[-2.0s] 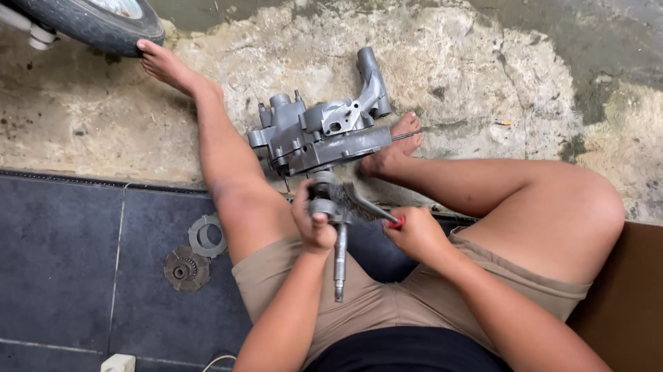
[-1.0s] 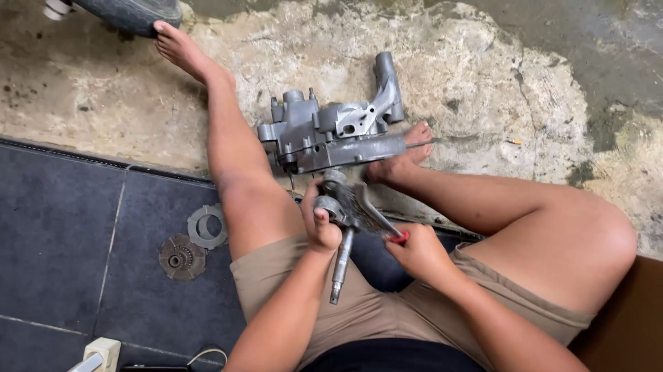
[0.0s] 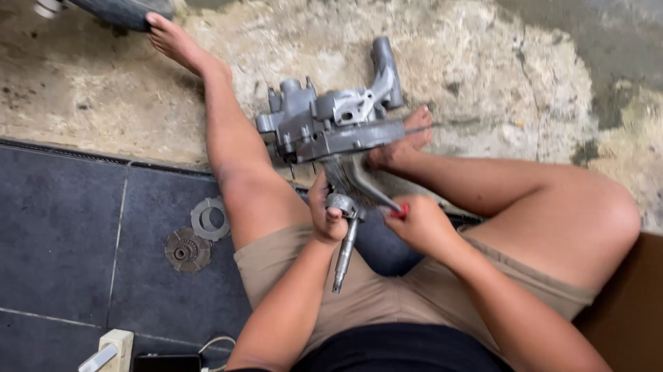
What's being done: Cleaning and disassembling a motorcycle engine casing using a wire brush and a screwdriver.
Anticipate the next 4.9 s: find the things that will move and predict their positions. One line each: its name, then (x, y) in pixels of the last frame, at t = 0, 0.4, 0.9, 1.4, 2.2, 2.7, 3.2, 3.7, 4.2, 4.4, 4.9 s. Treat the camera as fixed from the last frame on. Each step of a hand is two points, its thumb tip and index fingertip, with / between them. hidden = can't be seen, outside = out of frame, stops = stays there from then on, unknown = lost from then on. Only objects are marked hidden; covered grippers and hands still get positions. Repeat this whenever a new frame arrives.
forked metal part with shaft: (346, 214) (346, 207) (349, 205) (344, 200) (345, 209) (339, 206) (347, 212) (343, 206) (348, 205) (351, 210) (342, 212)
red-handled wire brush: (371, 191) (373, 183) (370, 181) (370, 188) (365, 179) (393, 175) (366, 183) (374, 192) (375, 203) (372, 193) (376, 196)
left hand: (331, 215)/(349, 169) (343, 202)/(338, 158) (333, 198)/(341, 166) (326, 192)/(335, 164) (335, 197)/(336, 172) (313, 202)/(336, 169) (331, 207)/(341, 167) (306, 197)/(334, 166) (317, 192)/(350, 169) (324, 206)/(344, 168) (335, 242)/(340, 181)
right hand: (389, 223)/(397, 225) (386, 206)/(397, 212) (388, 199)/(402, 203) (392, 206)/(403, 212) (391, 195)/(401, 202) (398, 198)/(411, 206) (374, 204)/(386, 216) (391, 201)/(404, 206) (386, 181)/(400, 190) (386, 182)/(400, 189) (390, 203)/(405, 206)

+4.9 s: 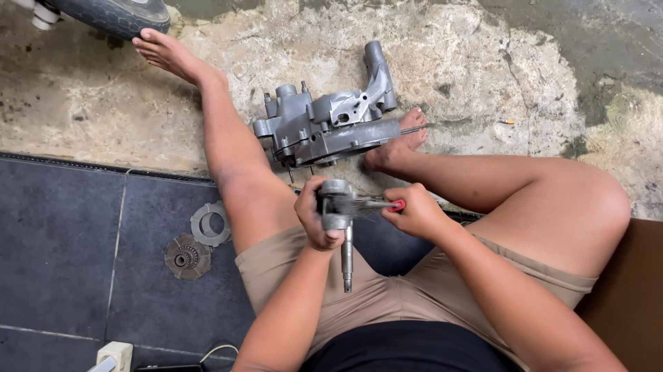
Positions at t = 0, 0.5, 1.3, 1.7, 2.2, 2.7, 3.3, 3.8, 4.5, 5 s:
forked metal part with shaft: (340, 217) (342, 215) (348, 222) (348, 219) (333, 238) (343, 217) (327, 193) (377, 201) (350, 201) (339, 196)
red-handled wire brush: (373, 204) (375, 205) (369, 205) (378, 210) (428, 167) (401, 171) (410, 178) (479, 135) (386, 211) (405, 220)
left hand: (333, 246)/(337, 188) (340, 242)/(338, 186) (355, 250)/(344, 190) (350, 244)/(341, 190) (354, 280)/(327, 201) (291, 207)/(327, 186) (295, 173)/(298, 178) (385, 226)/(367, 173) (354, 257)/(357, 184) (361, 248)/(343, 181)
right hand: (386, 209)/(401, 212) (384, 218)/(396, 221) (376, 216)/(390, 217) (389, 220)/(403, 221) (413, 178)/(424, 197) (375, 203)/(368, 205) (402, 219)/(362, 191) (424, 171)/(421, 158) (402, 236)/(405, 231) (431, 243)/(432, 236)

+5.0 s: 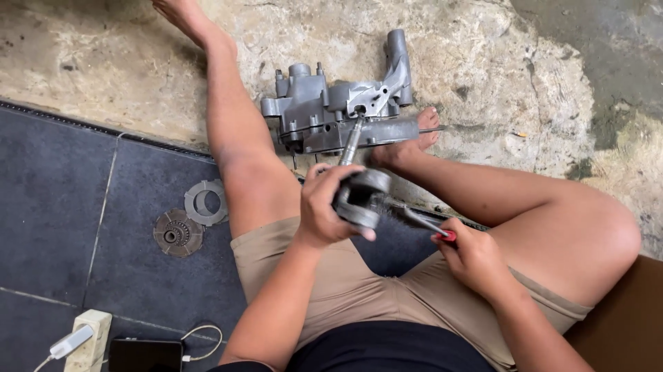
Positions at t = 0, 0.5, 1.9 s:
forked metal part with shaft: (359, 187) (370, 167) (341, 148)
red-handled wire brush: (414, 217) (410, 181) (423, 165)
left hand: (379, 246)/(364, 171) (405, 205)/(379, 145) (358, 186)/(337, 134)
right hand: (437, 243)/(440, 236) (432, 204)/(438, 200) (434, 194)/(438, 191)

